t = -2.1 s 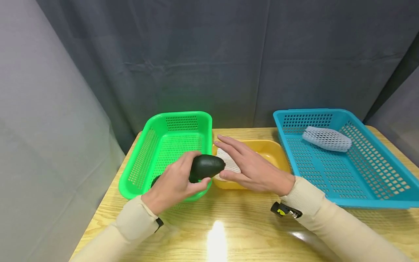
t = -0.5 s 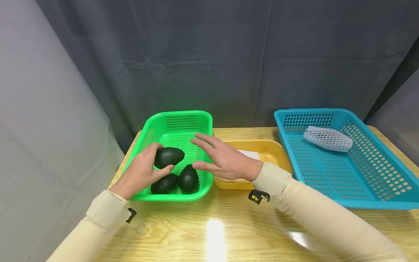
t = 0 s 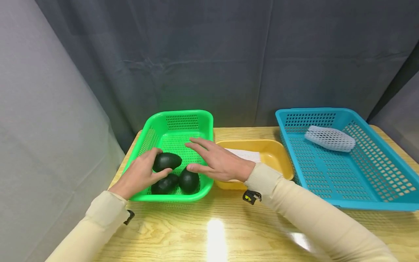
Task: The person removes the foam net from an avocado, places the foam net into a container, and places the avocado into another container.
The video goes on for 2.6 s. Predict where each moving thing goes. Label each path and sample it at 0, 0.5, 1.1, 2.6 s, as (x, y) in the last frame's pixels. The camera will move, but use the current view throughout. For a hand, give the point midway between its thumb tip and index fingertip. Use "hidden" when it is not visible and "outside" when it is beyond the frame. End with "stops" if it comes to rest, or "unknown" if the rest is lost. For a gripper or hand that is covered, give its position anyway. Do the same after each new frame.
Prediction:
dark green avocado: (167, 162) (168, 163) (170, 168) (173, 169)

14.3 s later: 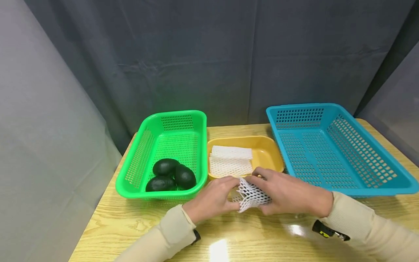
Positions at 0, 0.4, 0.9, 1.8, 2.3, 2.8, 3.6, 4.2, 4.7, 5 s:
dark green avocado: (255, 194) (252, 197) (249, 197) (245, 198) (244, 198) (244, 198) (243, 196) stops
white foam net: (252, 194) (250, 198) (247, 198) (245, 199) (246, 200) (247, 200) stops
right hand: (257, 191) (255, 194) (251, 194) (247, 197) (248, 197) (250, 196) (252, 193) (254, 194) stops

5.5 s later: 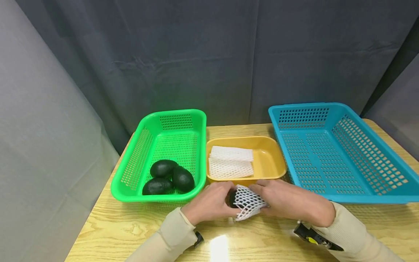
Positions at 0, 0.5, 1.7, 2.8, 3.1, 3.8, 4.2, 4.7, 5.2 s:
white foam net: (249, 202) (249, 202) (250, 201) (250, 200) (251, 201) (255, 200) (255, 199) (257, 199) (259, 198)
right hand: (258, 200) (254, 201) (255, 197) (252, 198) (251, 199) (262, 198) (262, 194) (265, 194) (267, 190)

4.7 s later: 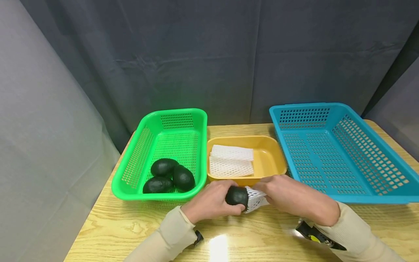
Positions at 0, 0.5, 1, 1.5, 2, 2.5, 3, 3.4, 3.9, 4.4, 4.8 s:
white foam net: (257, 198) (259, 197) (260, 194) (260, 190) (260, 185) (258, 177) (256, 172) (255, 168) (251, 164) (242, 153) (232, 150)
right hand: (265, 193) (268, 189) (269, 185) (268, 181) (269, 178) (269, 174) (268, 170) (268, 167) (265, 163) (254, 154) (245, 150)

